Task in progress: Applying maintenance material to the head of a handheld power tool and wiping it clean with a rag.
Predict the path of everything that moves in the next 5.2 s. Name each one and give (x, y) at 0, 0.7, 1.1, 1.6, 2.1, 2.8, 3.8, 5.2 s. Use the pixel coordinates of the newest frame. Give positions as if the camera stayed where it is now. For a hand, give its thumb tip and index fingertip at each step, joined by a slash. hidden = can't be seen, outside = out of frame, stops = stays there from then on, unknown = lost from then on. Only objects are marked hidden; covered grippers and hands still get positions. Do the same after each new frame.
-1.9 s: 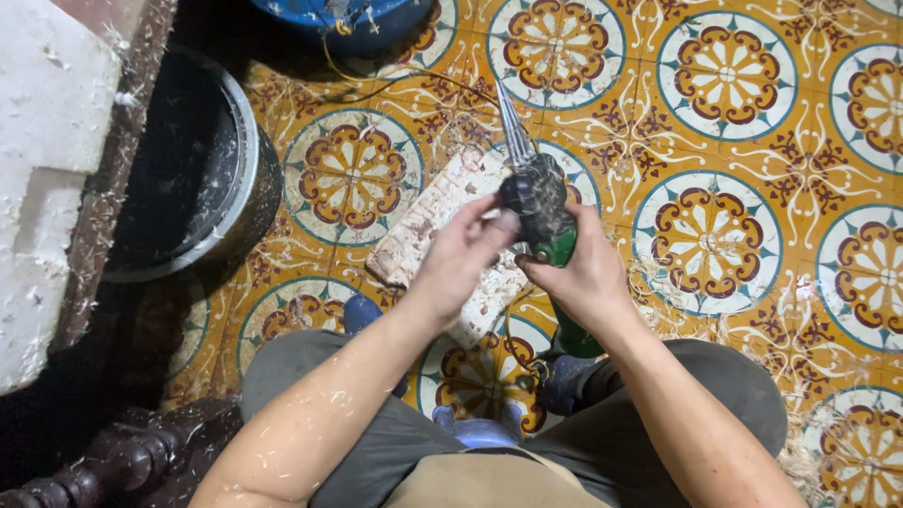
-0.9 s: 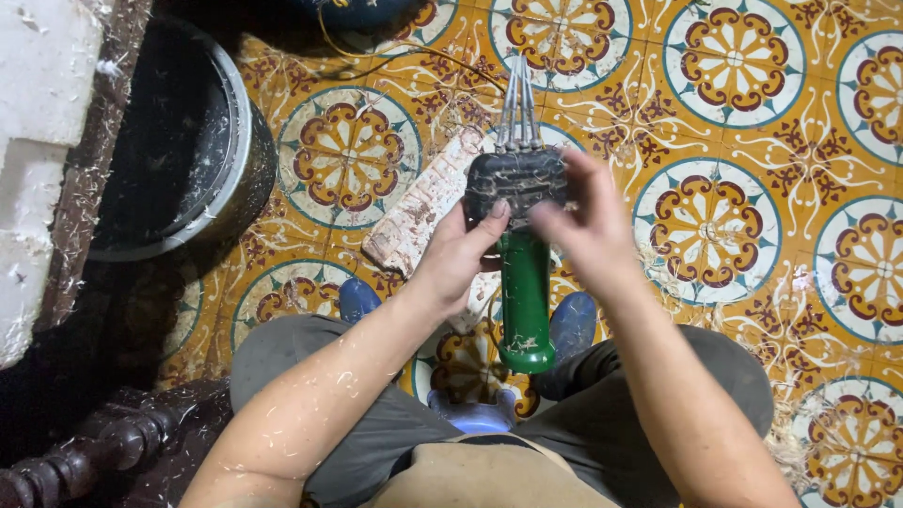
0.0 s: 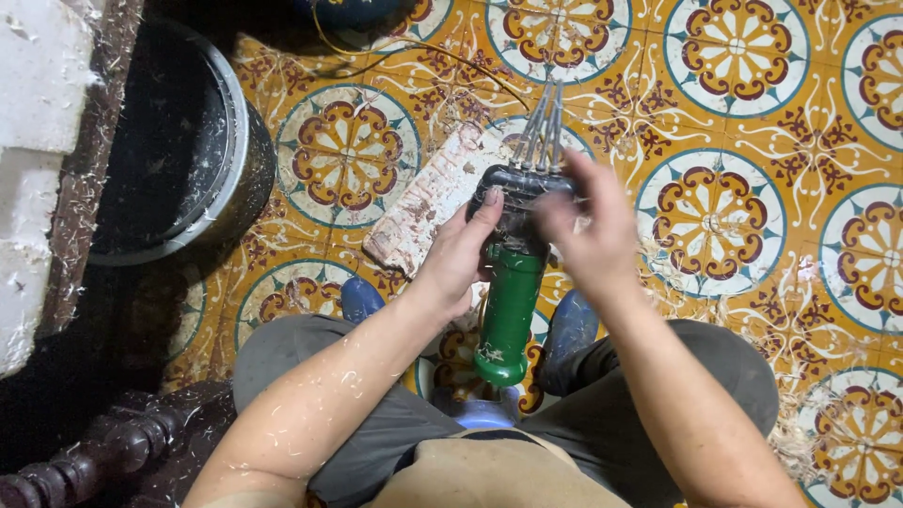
green and black power tool with metal prongs: (521, 237) (473, 215) (475, 272) (451, 228) (331, 192) (370, 106) (411, 112) (451, 101)
left hand: (493, 194)/(521, 195) (409, 173)/(457, 174) (344, 183)/(382, 190) (409, 283)/(394, 247) (138, 196)/(107, 186) (248, 36)/(237, 40) (357, 38)/outside outside
right hand: (542, 192)/(570, 154) (500, 292)/(516, 239) (470, 357)/(468, 300) (448, 284)/(467, 266) (345, 219)/(358, 214) (368, 196)/(377, 138) (398, 204)/(418, 161) (462, 194)/(464, 179)

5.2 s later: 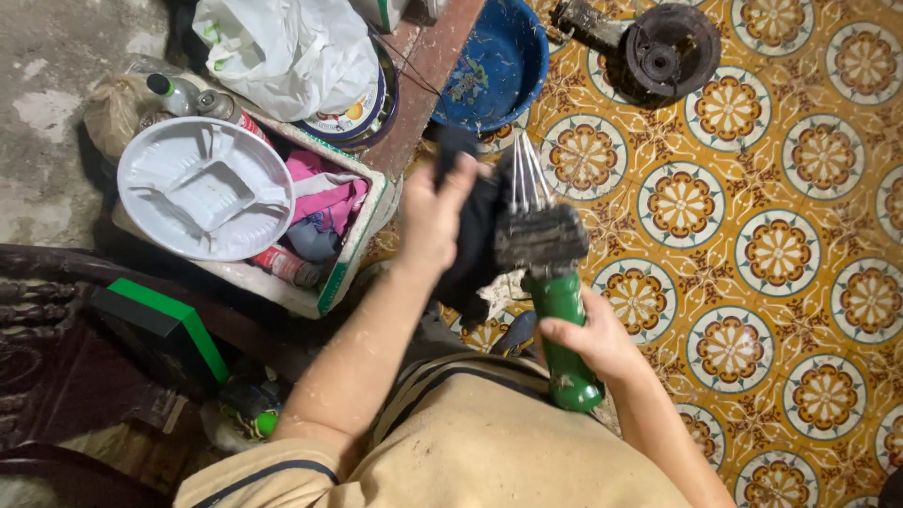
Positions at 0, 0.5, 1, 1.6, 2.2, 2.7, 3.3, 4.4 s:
green and black power tool with metal prongs: (547, 268) (550, 252) (558, 248) (556, 256) (558, 257) (556, 258) (572, 253) (568, 254)
black rag: (470, 226) (488, 220) (498, 221) (512, 225) (516, 221) (516, 221) (527, 230) (519, 241)
left hand: (467, 161)/(475, 164) (529, 230)/(527, 209) (517, 241)/(535, 220) (531, 242)/(551, 223) (552, 237)/(572, 219) (545, 238)/(566, 222) (543, 236)/(561, 218) (531, 224)/(540, 203)
right hand: (544, 333)/(541, 310) (531, 307)/(538, 280) (535, 304)/(543, 281) (538, 311)/(541, 289) (536, 313)/(545, 285) (533, 315)/(544, 288) (542, 310)/(554, 281) (542, 309)/(553, 283)

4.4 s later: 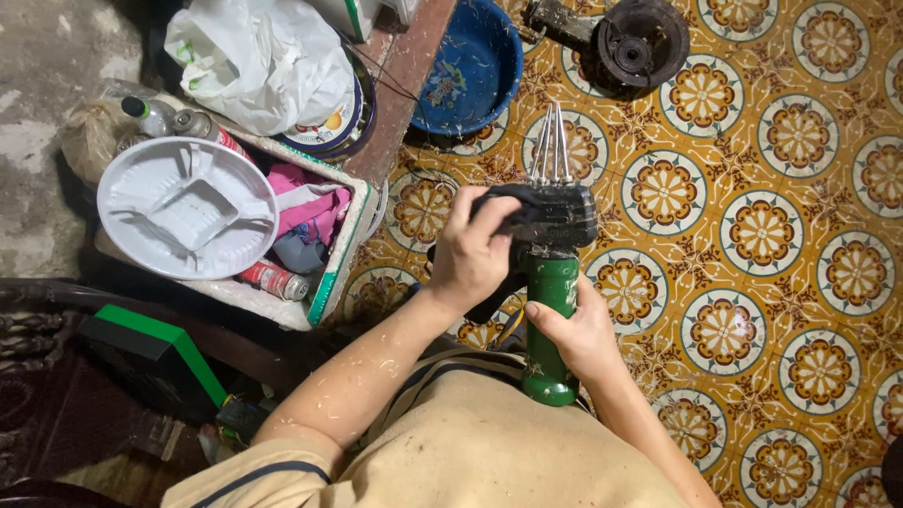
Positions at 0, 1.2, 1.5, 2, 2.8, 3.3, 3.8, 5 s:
black rag: (502, 240) (492, 203) (500, 214) (509, 241) (501, 261) (507, 259) (506, 249) (500, 265)
left hand: (510, 223)/(517, 201) (549, 220)/(573, 203) (545, 262)/(567, 238) (526, 239)/(523, 228) (519, 212)/(500, 219) (537, 214)/(517, 218) (549, 216)/(540, 213) (549, 208)/(517, 201)
right hand: (530, 308)/(540, 279) (515, 307)/(521, 278) (530, 298)/(534, 279) (529, 298)/(532, 276) (528, 297)/(541, 266) (526, 296)/(536, 270) (530, 290)/(538, 275) (536, 293)/(544, 274)

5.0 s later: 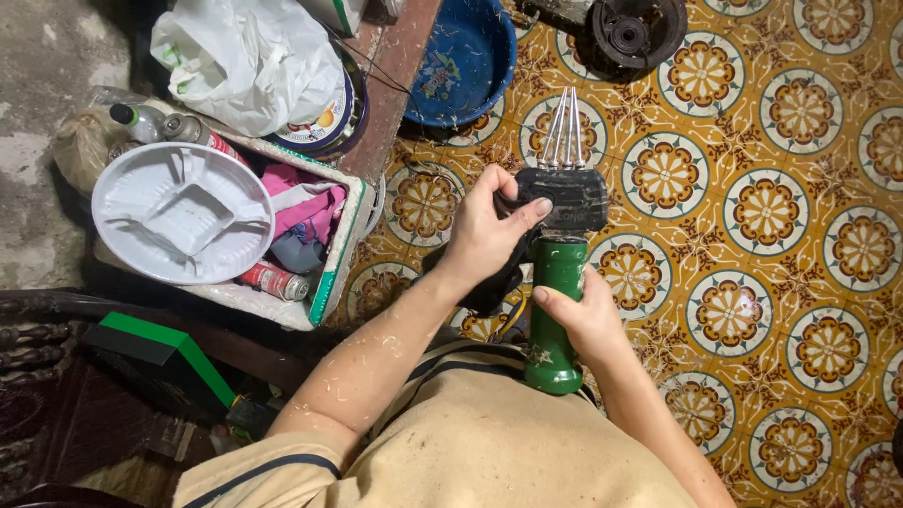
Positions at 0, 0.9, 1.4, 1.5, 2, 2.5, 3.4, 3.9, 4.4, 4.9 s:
black rag: (498, 265) (494, 260) (501, 265) (494, 260) (496, 265) (496, 263) (523, 243) (518, 241) (523, 239) (524, 248)
left hand: (546, 205)/(513, 200) (530, 220)/(505, 200) (542, 209)/(507, 201) (532, 212)/(505, 200) (545, 216)/(512, 199) (539, 220)/(512, 205) (531, 203)/(534, 200) (526, 196)/(522, 192) (527, 178)/(519, 175) (541, 180)/(528, 184)

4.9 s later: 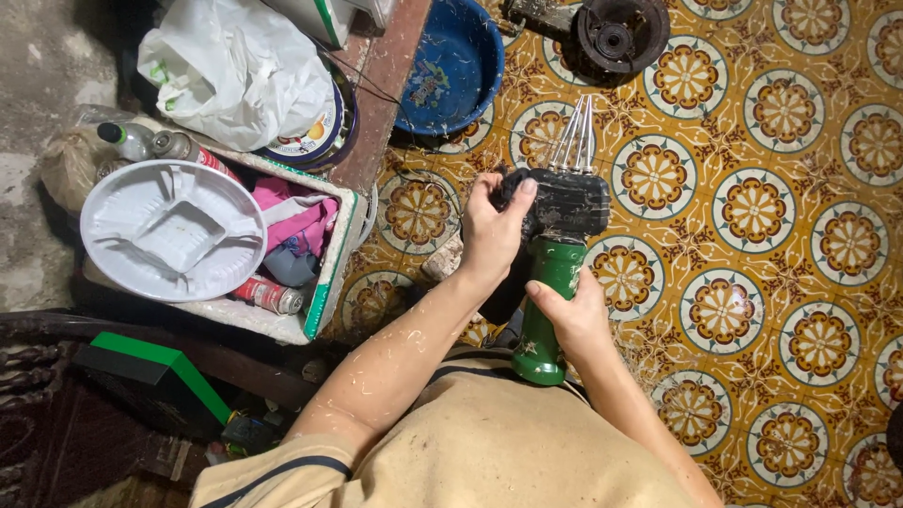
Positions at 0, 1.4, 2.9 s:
black rag: (514, 250) (500, 225) (478, 249)
left hand: (528, 183)/(515, 187) (521, 158)/(516, 169) (507, 211)/(502, 203)

